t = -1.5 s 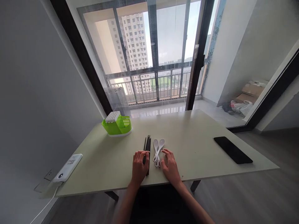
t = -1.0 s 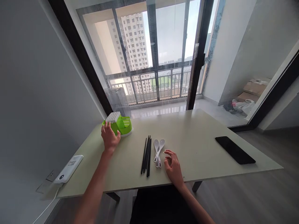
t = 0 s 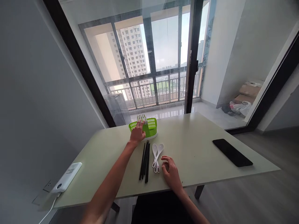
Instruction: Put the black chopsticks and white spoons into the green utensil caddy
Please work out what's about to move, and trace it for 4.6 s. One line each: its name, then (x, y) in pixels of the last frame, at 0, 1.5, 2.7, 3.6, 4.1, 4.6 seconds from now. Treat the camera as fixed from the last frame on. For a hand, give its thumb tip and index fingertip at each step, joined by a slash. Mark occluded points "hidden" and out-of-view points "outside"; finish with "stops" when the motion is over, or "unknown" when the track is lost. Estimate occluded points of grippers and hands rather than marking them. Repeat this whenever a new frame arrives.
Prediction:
left hand: (142, 132)/(145, 121) (144, 162)/(142, 160) (144, 164)/(143, 162) stops
right hand: (164, 164)/(161, 160) (163, 165)/(159, 164) (162, 165)/(159, 166) stops

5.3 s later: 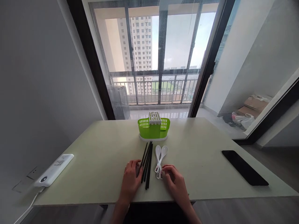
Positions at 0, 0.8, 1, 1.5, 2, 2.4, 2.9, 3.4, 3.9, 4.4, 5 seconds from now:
pair of black chopsticks: (143, 159) (143, 160) (143, 160) (143, 160) (140, 157) (139, 156) (140, 156) (138, 150) (146, 150) (143, 152) (140, 155)
left hand: (141, 167)/(142, 162) (141, 167)/(139, 162) (142, 167)/(140, 162) (142, 167)/(141, 162) (134, 166)/(134, 161) (134, 165)/(132, 162) (136, 163)/(133, 165) (135, 163)/(135, 166) (136, 167)/(138, 169) (140, 168)/(142, 164) (141, 168)/(142, 166)
right hand: (166, 172)/(163, 172) (166, 172)/(162, 173) (166, 173)/(162, 172) (166, 172)/(162, 172) (166, 172)/(162, 172) (166, 172)/(162, 172) (166, 172)/(162, 172) (167, 173)/(163, 171) (142, 158)/(142, 148) (139, 147)/(138, 154) (135, 150)/(137, 156)

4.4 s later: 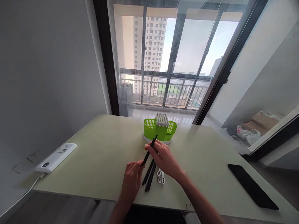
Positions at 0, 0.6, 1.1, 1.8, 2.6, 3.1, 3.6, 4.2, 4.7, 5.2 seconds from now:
pair of black chopsticks: (149, 152) (147, 155) (158, 111) (152, 119) (150, 119) stops
pair of black chopsticks: (148, 172) (148, 172) (148, 172) (148, 172) (145, 160) (146, 159) (152, 155) (146, 162) (148, 156) (152, 110)
left hand: (144, 167)/(146, 164) (144, 168)/(145, 165) (144, 173)/(143, 162) (141, 174)/(143, 165) (137, 171)/(138, 169) (138, 170)/(138, 168) (140, 172)/(143, 174) (145, 173)/(148, 173) stops
right hand: (148, 146)/(145, 153) (143, 149)/(143, 155) (165, 96)/(163, 104) (154, 105)/(156, 105) (162, 179)/(162, 183) unknown

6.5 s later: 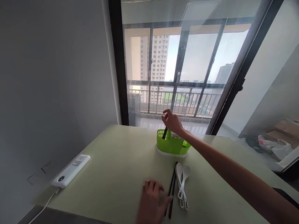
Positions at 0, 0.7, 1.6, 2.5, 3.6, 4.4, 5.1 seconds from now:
pair of black chopsticks: (172, 190) (166, 179) (160, 160) (168, 161) (166, 160) (166, 161) (170, 122)
left hand: (169, 199)/(165, 194) (158, 187)/(157, 185) (152, 182)/(156, 187) (159, 184)/(159, 180) (161, 183)/(167, 185) (163, 185)/(168, 191) (167, 190)/(166, 184)
right hand: (162, 117)/(163, 113) (159, 155)/(156, 154) (159, 164)/(157, 159) (162, 149)/(169, 161) (169, 138)/(169, 146) (169, 137)/(171, 142) (174, 103)/(176, 109)

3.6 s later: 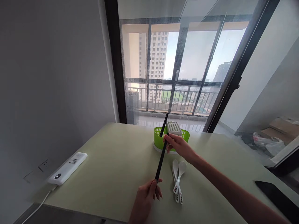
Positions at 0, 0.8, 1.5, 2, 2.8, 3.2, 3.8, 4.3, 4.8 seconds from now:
pair of black chopsticks: (162, 157) (162, 158) (166, 120) (160, 125) (164, 124) stops
left hand: (156, 180)/(163, 181) (159, 182)/(164, 187) (162, 186)/(162, 181) (163, 188)/(163, 184) (164, 188)/(164, 185) stops
right hand: (165, 136)/(165, 143) (165, 134)/(166, 140) (170, 101)/(172, 107) (161, 113)/(162, 115) (165, 149)/(164, 152) (183, 165)/(183, 171) (187, 179)/(187, 188) (184, 184)/(179, 178) (184, 184)/(181, 186)

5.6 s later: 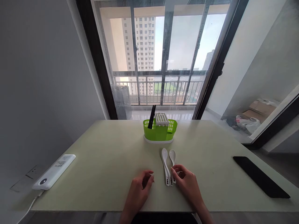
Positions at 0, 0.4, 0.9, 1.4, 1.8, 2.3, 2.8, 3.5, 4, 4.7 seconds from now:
white plastic spoon: (173, 166) (173, 164) (152, 178) (135, 139) (148, 124) (151, 127) stops
white plastic spoon: (166, 166) (166, 166) (166, 166) (166, 166) (166, 166) (166, 166) (165, 164) (158, 148) (138, 118) (147, 127)
left hand: (153, 177)/(154, 172) (154, 176)/(155, 174) (151, 173)/(153, 177) (128, 140)/(131, 138) (146, 125)/(148, 122) (149, 130)/(149, 125) (166, 153)/(160, 153) (153, 133)/(153, 136) (131, 119)/(129, 120) (143, 128)/(142, 127)
right hand: (171, 168)/(172, 172) (173, 171)/(172, 170) (163, 188)/(163, 188) (166, 184)/(162, 181) (165, 186)/(163, 186) stops

